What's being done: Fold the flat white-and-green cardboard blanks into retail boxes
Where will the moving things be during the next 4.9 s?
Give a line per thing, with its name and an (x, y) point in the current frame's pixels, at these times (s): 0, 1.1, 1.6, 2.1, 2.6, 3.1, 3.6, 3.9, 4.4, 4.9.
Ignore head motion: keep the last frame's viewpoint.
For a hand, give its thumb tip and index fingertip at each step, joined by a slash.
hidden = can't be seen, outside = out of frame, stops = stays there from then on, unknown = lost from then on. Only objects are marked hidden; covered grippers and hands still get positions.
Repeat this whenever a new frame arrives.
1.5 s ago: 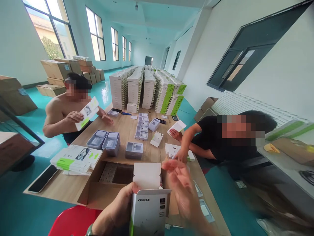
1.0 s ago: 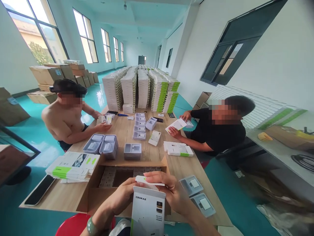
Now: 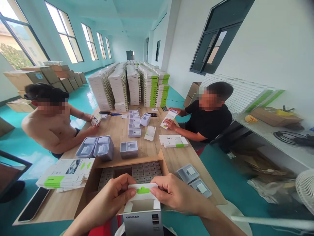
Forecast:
white-and-green cardboard retail box: (143, 213) (139, 184) (145, 185) (143, 188) (142, 192) (139, 193) (141, 194) (139, 194) (139, 193) (144, 203)
right hand: (150, 192)/(160, 201) (145, 194)/(148, 191) (146, 203)/(151, 194) (162, 160)/(153, 155) (148, 177)/(139, 164) (141, 183)/(136, 164) (142, 186)/(135, 161) (140, 184)/(132, 162) (142, 181)/(132, 161) (144, 175)/(142, 170)

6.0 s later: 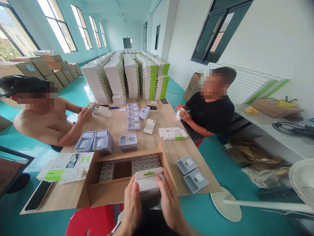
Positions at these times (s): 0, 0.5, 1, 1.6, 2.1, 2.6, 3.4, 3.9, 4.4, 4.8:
white-and-green cardboard retail box: (149, 188) (138, 184) (142, 173) (164, 131) (142, 126) stops
white-and-green cardboard retail box: (68, 166) (68, 166) (68, 166) (68, 166) (68, 166) (68, 166) (121, 181) (139, 190) (143, 185) (132, 180)
right hand: (157, 174)/(152, 169) (144, 177)/(141, 175) (150, 169)/(145, 166) (164, 133)/(164, 136) (154, 131)/(154, 133) (171, 154)/(171, 153) (129, 167)/(121, 164) (135, 168)/(139, 165) (148, 201)/(148, 202) (132, 162)/(131, 151)

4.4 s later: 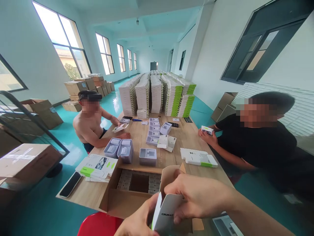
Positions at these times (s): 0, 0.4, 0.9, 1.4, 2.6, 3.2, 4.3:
white-and-green cardboard retail box: (166, 205) (152, 196) (155, 199) (153, 199) (156, 207) (157, 194) (163, 204)
left hand: outside/(173, 201) (147, 198)/(147, 191) (149, 197)/(147, 196) (140, 183)/(137, 175) (147, 172)/(151, 176) (149, 172)/(148, 168) (159, 202)/(145, 177)
right hand: (176, 220)/(177, 220) (161, 174)/(157, 164) (162, 183)/(156, 179) (160, 188)/(158, 187) (162, 172)/(163, 180) (167, 172)/(169, 172) (175, 180)/(172, 192)

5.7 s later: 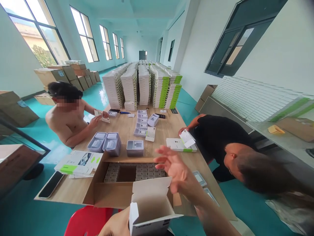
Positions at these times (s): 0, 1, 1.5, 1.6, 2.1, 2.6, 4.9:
white-and-green cardboard retail box: (151, 211) (149, 207) (160, 214) (161, 218) (159, 217) (157, 214) (141, 182)
left hand: (171, 216)/(173, 210) (132, 208)/(139, 196) (145, 232)/(153, 215) (145, 226)/(147, 197) (149, 230)/(153, 213) (144, 231)/(152, 214) (151, 201)/(148, 175)
right hand: (179, 201)/(162, 152) (152, 195)/(142, 190) (164, 208)/(156, 202) (155, 218)/(158, 196) (151, 200)/(157, 203) (150, 203)/(158, 204) (155, 154)/(153, 154)

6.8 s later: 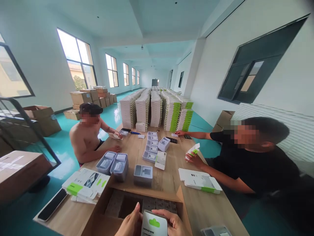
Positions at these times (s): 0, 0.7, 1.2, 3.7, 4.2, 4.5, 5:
white-and-green cardboard retail box: (154, 226) outside outside hidden (160, 232) (143, 233) (152, 230)
left hand: (142, 204)/(142, 226) (142, 215)/(143, 221) (144, 213)/(146, 226) unknown
right hand: (153, 224)/(148, 214) (154, 216)/(144, 220) (155, 213)/(146, 222) unknown

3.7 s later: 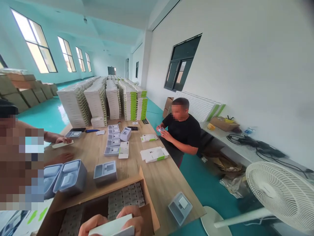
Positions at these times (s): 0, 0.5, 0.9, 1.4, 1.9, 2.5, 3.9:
white-and-green cardboard retail box: hidden (114, 230) outside (112, 228) outside (104, 201) (131, 149)

